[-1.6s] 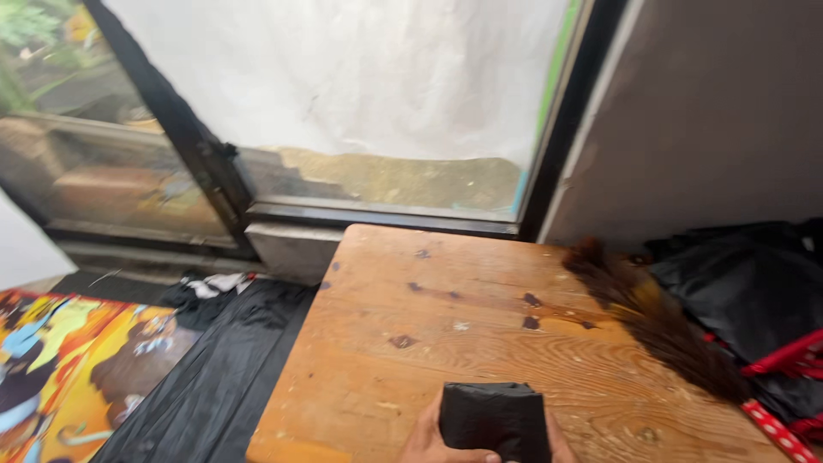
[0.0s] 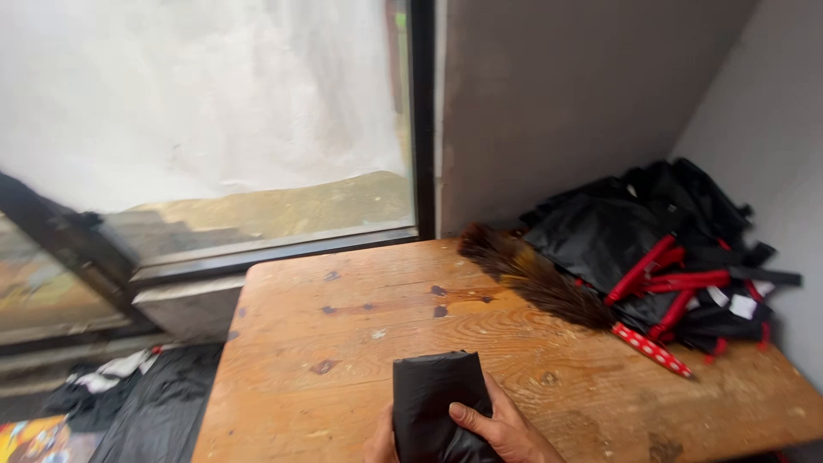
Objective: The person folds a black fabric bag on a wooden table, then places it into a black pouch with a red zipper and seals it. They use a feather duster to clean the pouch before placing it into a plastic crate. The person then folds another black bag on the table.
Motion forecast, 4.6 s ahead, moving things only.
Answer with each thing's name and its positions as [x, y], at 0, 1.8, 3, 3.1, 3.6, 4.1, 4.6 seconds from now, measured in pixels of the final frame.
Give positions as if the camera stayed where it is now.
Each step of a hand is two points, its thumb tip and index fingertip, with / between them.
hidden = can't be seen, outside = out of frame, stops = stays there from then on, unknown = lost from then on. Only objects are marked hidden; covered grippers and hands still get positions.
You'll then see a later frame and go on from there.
folded black fabric bag: [441, 412] [587, 387] [491, 453] outside outside [482, 461] outside
black pouch with red zipper: [599, 242] [591, 284] [428, 366] [430, 368] [421, 361] [419, 355] [424, 354]
right hand: [453, 403]/[457, 357] [597, 409]/[615, 380] outside/[496, 418] outside/[476, 434] outside/[508, 415] outside/[507, 407] outside/[503, 407]

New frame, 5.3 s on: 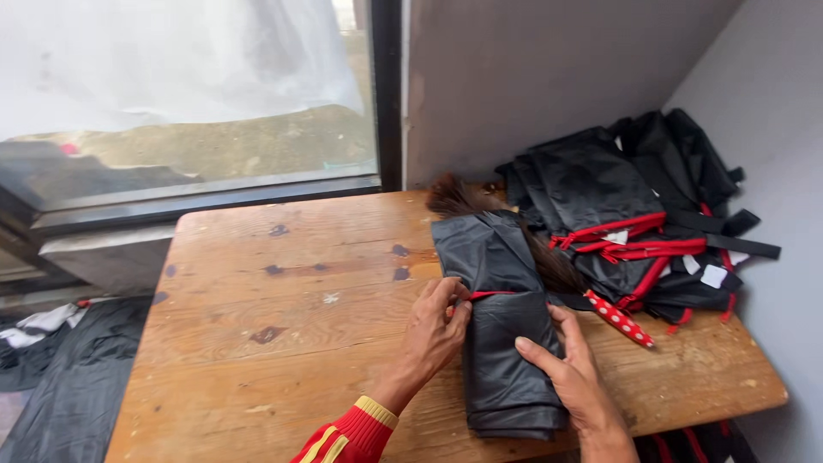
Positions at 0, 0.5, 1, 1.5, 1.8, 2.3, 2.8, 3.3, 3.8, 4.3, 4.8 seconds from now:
folded black fabric bag: [512, 364] [514, 361] [507, 366] [504, 370] [505, 368] [505, 368] [502, 367] [493, 374] [466, 382] [453, 384] [454, 383]
black pouch with red zipper: [486, 255] [488, 250] [475, 257] [469, 260] [469, 260] [466, 261] [464, 260] [456, 260] [432, 261] [424, 262] [424, 259]
left hand: [464, 304]/[467, 300] [469, 300]/[468, 297] [455, 330]/[462, 312] [453, 338]/[459, 315] [453, 338]/[459, 313] [453, 340]/[459, 315] [452, 337]/[458, 315] [456, 319]/[446, 324] [425, 324]/[425, 320] [424, 320]/[413, 320] [422, 318]/[419, 314]
right hand: [521, 343]/[536, 309] [522, 338]/[536, 305] [514, 342]/[526, 306] [514, 346]/[525, 310] [507, 345]/[521, 309] [508, 344]/[523, 309] [508, 344]/[523, 309] [493, 352]/[510, 318] [458, 348]/[494, 312] [449, 353]/[479, 319] [446, 356]/[477, 323]

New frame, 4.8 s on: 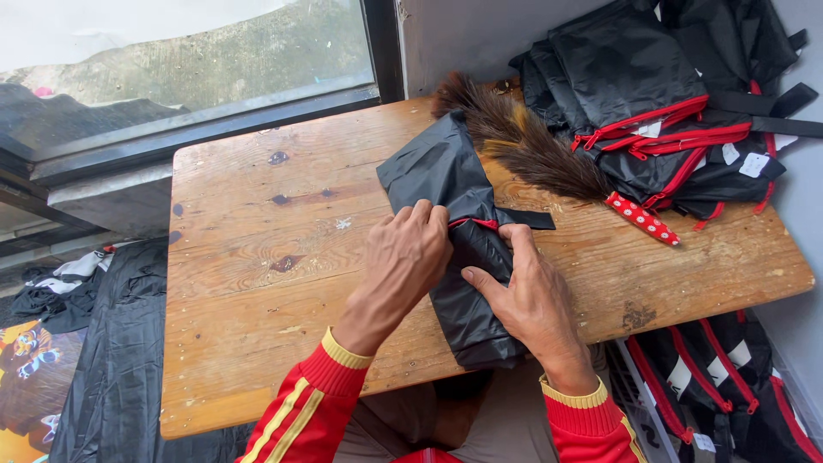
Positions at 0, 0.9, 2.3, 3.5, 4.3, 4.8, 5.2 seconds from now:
folded black fabric bag: [476, 296] [478, 301] hidden [373, 325] [382, 324] [371, 318] [363, 313]
black pouch with red zipper: [437, 174] [446, 175] [402, 250] [381, 330] [395, 328] [381, 335] [373, 329]
left hand: [440, 236]/[436, 231] [461, 238]/[447, 241] [402, 316]/[382, 247] [351, 321]/[378, 298] [381, 366]/[383, 299] [379, 339]/[372, 294] [355, 364]/[372, 285]
right hand: [467, 271]/[497, 235] [465, 278]/[504, 249] [406, 307]/[434, 254] [415, 336]/[383, 310] [419, 351]/[387, 342] [394, 354]/[335, 333] [380, 352]/[344, 338]

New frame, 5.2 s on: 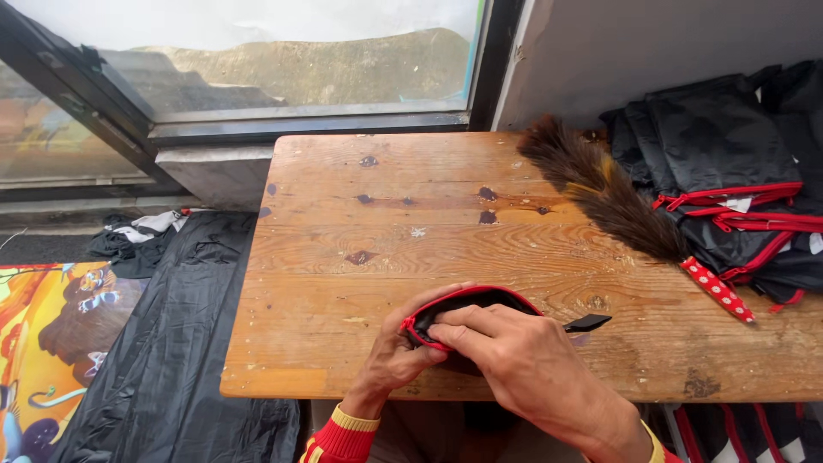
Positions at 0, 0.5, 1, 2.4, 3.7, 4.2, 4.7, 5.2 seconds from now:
folded black fabric bag: [453, 310] [452, 289] hidden hidden [446, 245] [417, 245] [401, 253] [385, 263]
black pouch with red zipper: [460, 327] [449, 313] [394, 219] [425, 250] [437, 250] [426, 246] [420, 270] [405, 265]
left hand: [445, 353]/[460, 287] [431, 298]/[440, 275] [367, 155]/[370, 161] [405, 228]/[408, 223] [413, 252]/[411, 253] [424, 274]/[430, 223] [415, 254]/[423, 251] [402, 306]/[418, 246]
right hand: [463, 350]/[432, 329] [449, 317]/[466, 302] [490, 164]/[485, 167] [401, 246]/[406, 175] [463, 266]/[460, 253] [468, 252]/[440, 238] [436, 267]/[431, 233] [421, 278]/[391, 257]

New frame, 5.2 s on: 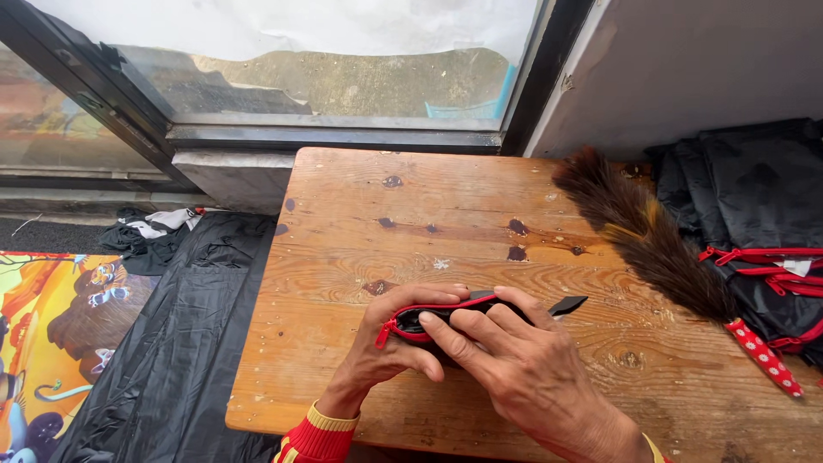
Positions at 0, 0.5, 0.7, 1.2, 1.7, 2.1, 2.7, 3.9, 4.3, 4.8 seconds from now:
folded black fabric bag: [418, 322] [417, 322] [417, 322] [479, 292] [482, 285] [475, 288] [480, 290] hidden hidden hidden
black pouch with red zipper: [440, 327] [423, 328] [434, 329] [466, 304] [465, 298] [466, 296] [465, 294] [444, 331] [455, 337] [454, 340]
left hand: [436, 377]/[454, 301] [429, 352]/[452, 299] [409, 372]/[395, 293] [401, 343]/[391, 333] [403, 341]/[395, 331] [403, 344]/[398, 330] [412, 350]/[407, 335] [449, 371]/[438, 307] [454, 360]/[446, 327] [452, 355]/[444, 343]
right hand: [457, 343]/[426, 316] [439, 353]/[423, 335] [443, 351]/[421, 329] [420, 336]/[408, 317] [396, 353]/[416, 329] [393, 338]/[404, 307] [407, 329]/[419, 331] [478, 355]/[472, 328] [482, 344]/[475, 337] [469, 343]/[467, 334]

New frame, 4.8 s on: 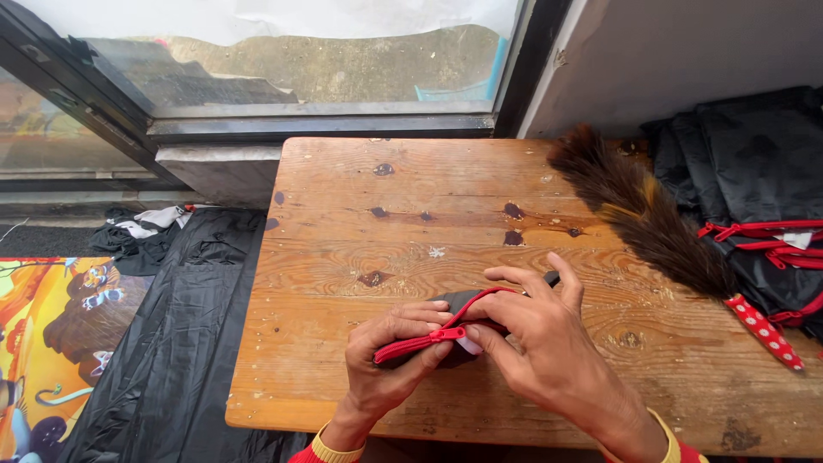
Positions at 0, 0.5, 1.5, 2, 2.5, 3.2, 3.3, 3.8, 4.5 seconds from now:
black pouch with red zipper: [450, 331] [452, 321] [451, 323] [448, 324] [439, 326] [442, 315] stops
left hand: [448, 346]/[439, 334] [447, 349]/[436, 338] [434, 334]/[427, 333] [437, 340]/[425, 343] [436, 346]/[427, 340] [433, 337]/[421, 335] [433, 340]/[424, 334] [426, 333]/[414, 331] [426, 332]/[417, 326]
right hand: [465, 333]/[463, 324] [443, 339]/[456, 345] [472, 325]/[468, 312] [447, 322]/[457, 332] [434, 340]/[438, 306] [444, 317]/[453, 327] [432, 330]/[442, 330] [440, 330]/[444, 311] [448, 333]/[454, 307]

